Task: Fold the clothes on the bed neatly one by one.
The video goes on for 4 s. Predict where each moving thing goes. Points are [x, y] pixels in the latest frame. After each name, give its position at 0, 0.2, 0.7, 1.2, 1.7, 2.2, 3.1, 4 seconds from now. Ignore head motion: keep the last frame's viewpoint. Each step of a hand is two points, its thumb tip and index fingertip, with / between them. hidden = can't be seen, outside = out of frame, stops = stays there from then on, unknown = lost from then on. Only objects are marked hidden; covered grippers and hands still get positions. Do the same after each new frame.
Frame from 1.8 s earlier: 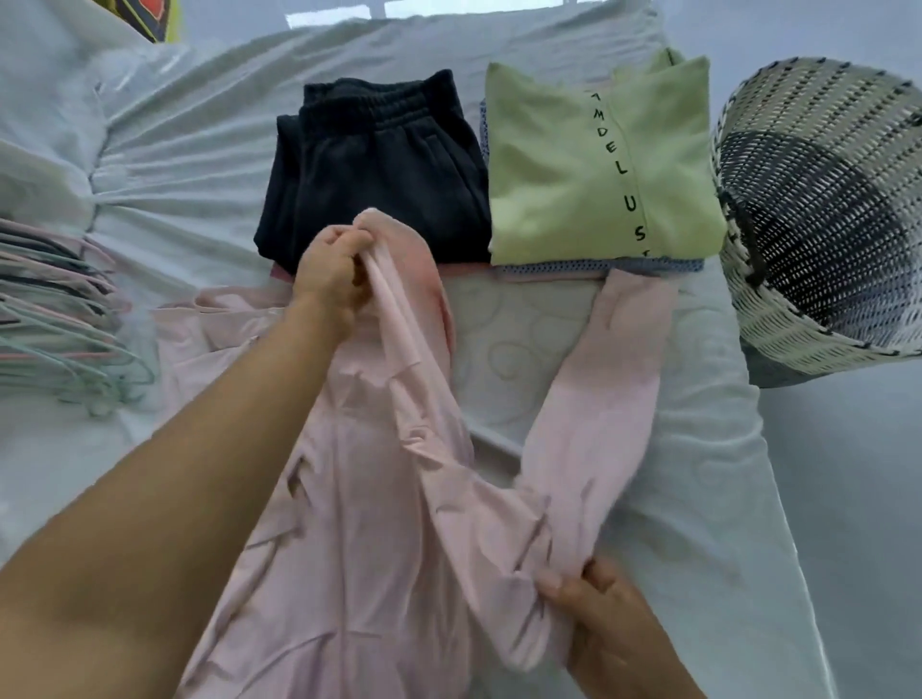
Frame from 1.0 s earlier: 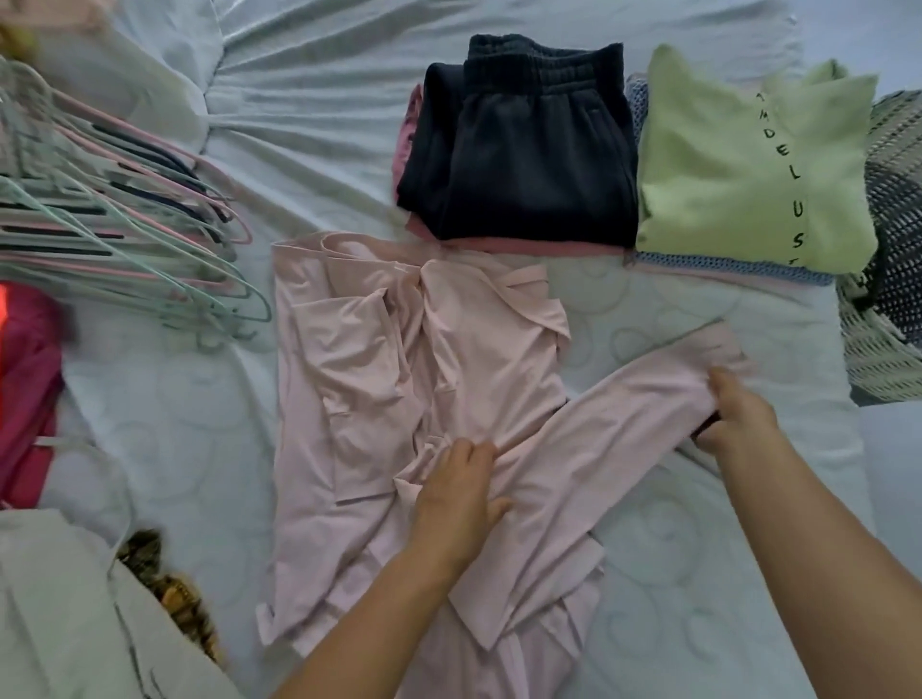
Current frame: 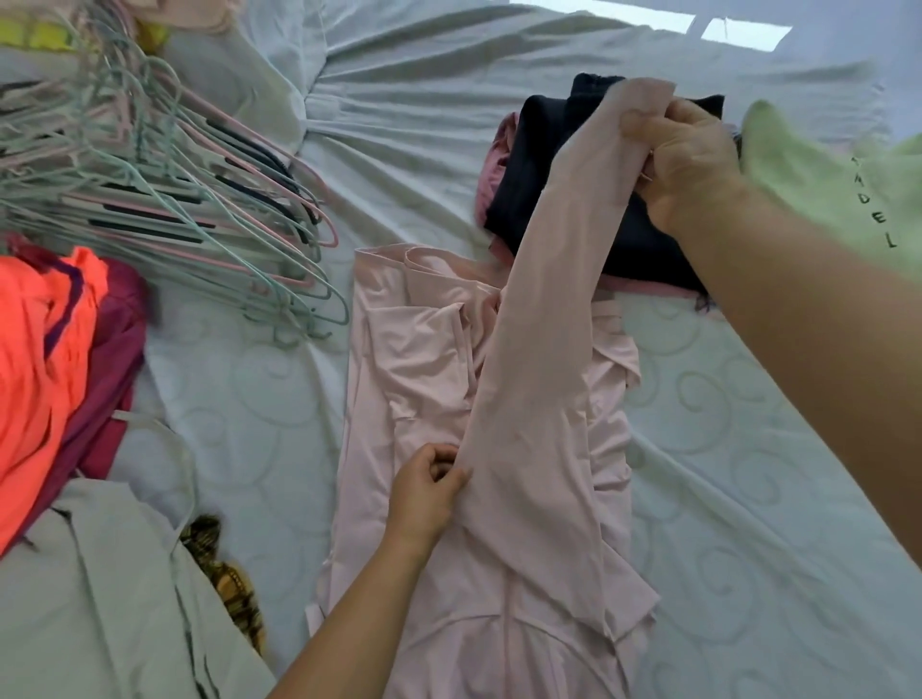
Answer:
light pink hooded jacket: [493, 461] [486, 458] [487, 443] [483, 431] [486, 436] [495, 448] [487, 471] [485, 541]
left hand: [467, 463]/[464, 456] [456, 445]/[459, 446] [532, 521]/[523, 463] [519, 543]/[524, 464] [525, 560]/[524, 471] [518, 343]/[494, 336] [408, 423]/[380, 397] outside
right hand: [612, 127]/[614, 109] [602, 220]/[591, 197] [618, 336]/[622, 341] [603, 340]/[602, 327] [616, 303]/[610, 298] [523, 557]/[540, 531] [578, 571]/[569, 561] outside

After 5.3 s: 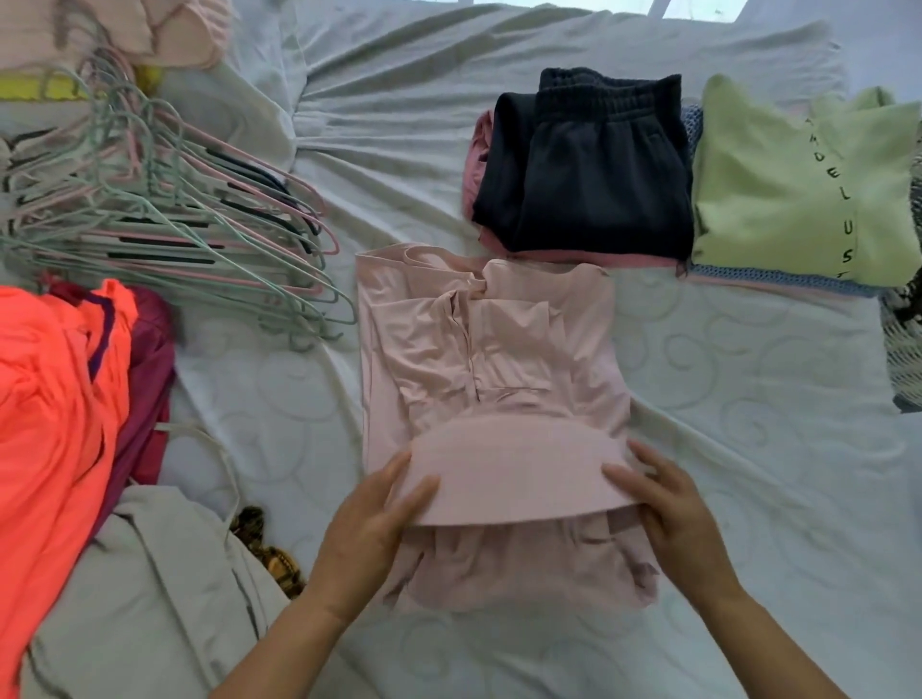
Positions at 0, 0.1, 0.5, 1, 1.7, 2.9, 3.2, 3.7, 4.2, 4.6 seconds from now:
light pink hooded jacket: [501, 432] [500, 429] [499, 424] [496, 416] [500, 380] [525, 416] [517, 479] [502, 467] [689, 321] [673, 230]
left hand: [417, 508]/[428, 469] [423, 543]/[424, 505] [417, 636]/[423, 514] [396, 550]/[417, 526] [350, 376]/[361, 384] [447, 375]/[434, 384] [450, 451]/[411, 456] [424, 401]/[410, 378] [753, 218]/[760, 175] [773, 108]/[714, 111]
right hand: [629, 487]/[604, 459] [608, 525]/[587, 497] [617, 638]/[588, 526] [626, 526]/[596, 520] [645, 350]/[637, 374] [600, 357]/[613, 376] [607, 426]/[614, 440] [618, 410]/[613, 397] outside outside

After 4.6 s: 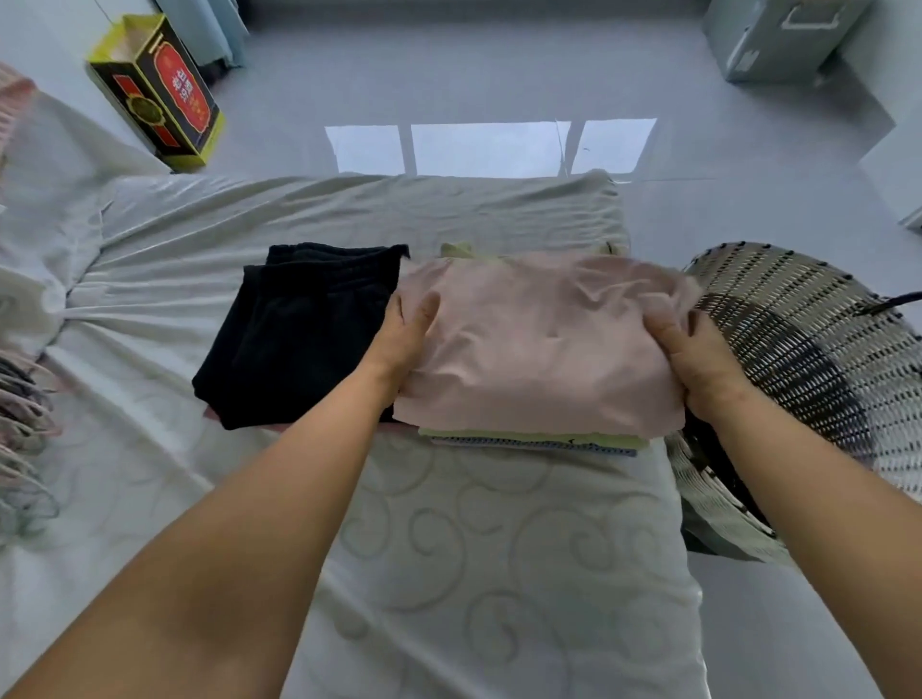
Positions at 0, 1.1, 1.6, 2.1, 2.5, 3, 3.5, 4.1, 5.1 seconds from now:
light pink hooded jacket: [545, 346] [550, 342] hidden hidden hidden [566, 326] stops
left hand: [443, 286]/[422, 280] [420, 368]/[402, 324] outside outside outside outside unknown
right hand: [640, 296]/[649, 299] [605, 351]/[620, 310] [155, 664]/[142, 693] outside outside outside unknown

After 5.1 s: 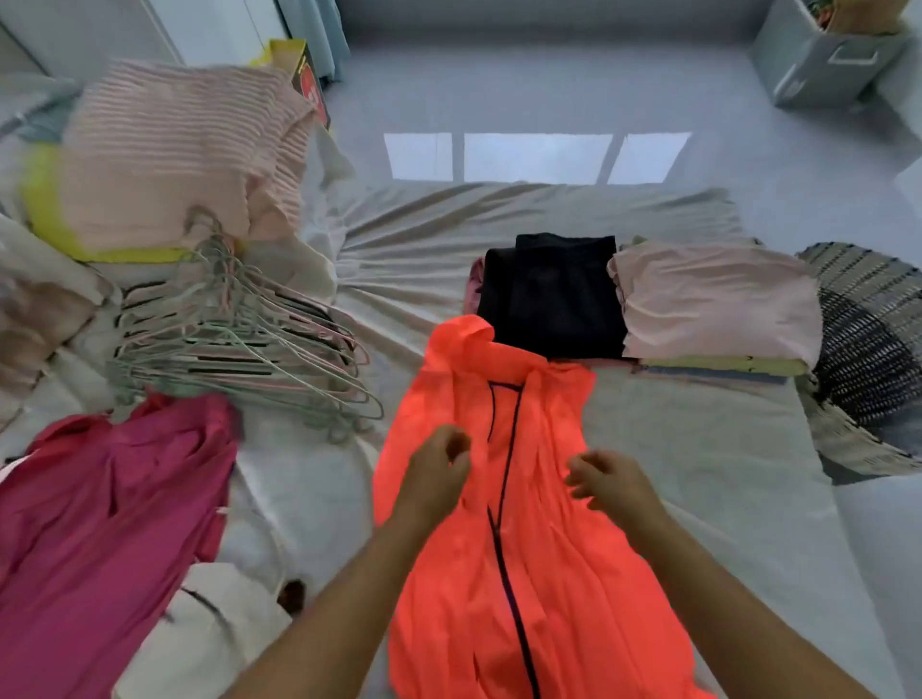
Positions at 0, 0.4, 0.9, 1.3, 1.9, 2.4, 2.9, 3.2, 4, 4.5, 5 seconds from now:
neon orange zip hoodie: [511, 533] [508, 507] [503, 491] [502, 498] [505, 498] [518, 506] [524, 584] outside hidden hidden hidden
left hand: [459, 456]/[466, 442] [490, 585]/[491, 561] [498, 529]/[501, 527] [496, 601]/[487, 577] [438, 399]/[416, 391] [397, 405]/[398, 403] [387, 484]/[385, 481] [366, 501]/[361, 504] unknown
right hand: [573, 468]/[571, 475] [480, 528]/[490, 549] [489, 510]/[490, 515] [511, 402]/[510, 404] [556, 421]/[559, 428] [642, 431]/[640, 432] [659, 497]/[653, 511] [833, 481]/[833, 505] unknown

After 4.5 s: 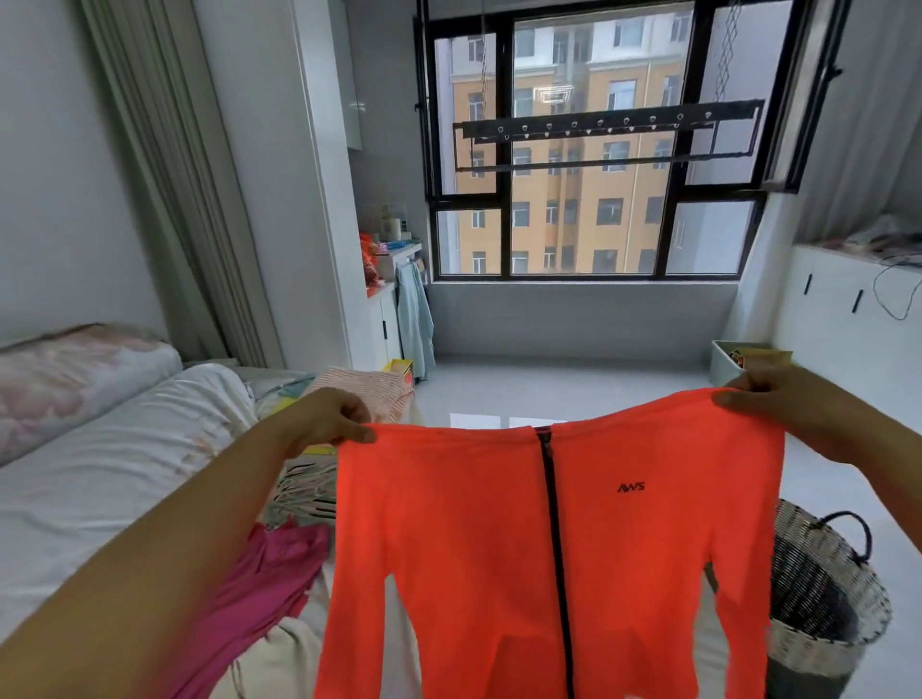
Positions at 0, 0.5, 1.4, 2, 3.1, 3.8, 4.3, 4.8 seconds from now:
neon orange zip hoodie: [555, 569] [564, 598] [526, 475] [523, 440] [525, 650] [524, 646] [526, 647] [534, 653]
left hand: [373, 444]/[361, 429] [377, 409]/[381, 403] [419, 370]/[420, 373] [419, 413]/[423, 416] [469, 670]/[463, 667] [488, 639]/[487, 630] [497, 643]/[492, 630] [542, 629]/[540, 623]
right hand: [708, 401]/[719, 406] [727, 445]/[721, 447] [633, 362]/[628, 361] [633, 424]/[631, 423] outside [570, 637]/[569, 635] [585, 645]/[584, 635] [573, 627]/[579, 622]

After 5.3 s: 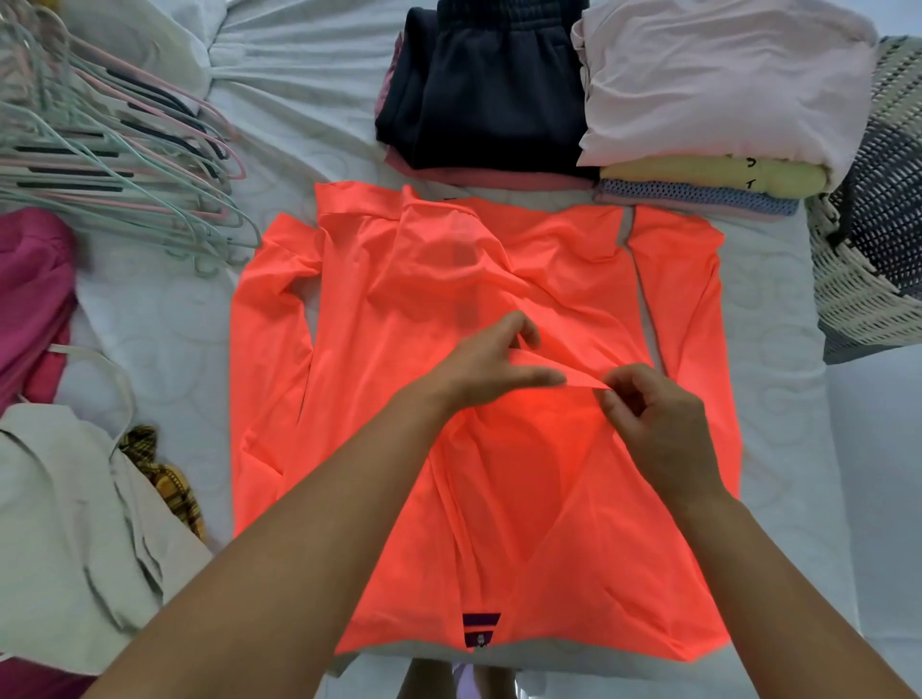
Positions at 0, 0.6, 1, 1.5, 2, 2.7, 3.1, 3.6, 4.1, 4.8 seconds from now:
left hand: [558, 373]/[544, 347] [417, 387]/[424, 340] [387, 408]/[380, 365] [399, 419]/[391, 410] [454, 424]/[445, 408] [470, 422]/[465, 408] [423, 392]/[424, 393] [378, 395]/[377, 381] [357, 463]/[348, 467] [421, 376]/[404, 378]
right hand: [598, 391]/[598, 390] [652, 380]/[650, 369] [618, 419]/[614, 403] [593, 403]/[591, 397] [589, 390]/[591, 389] [621, 374]/[619, 370] [640, 381]/[637, 376] [634, 410]/[628, 401] [584, 462]/[591, 472] [542, 363]/[545, 379]

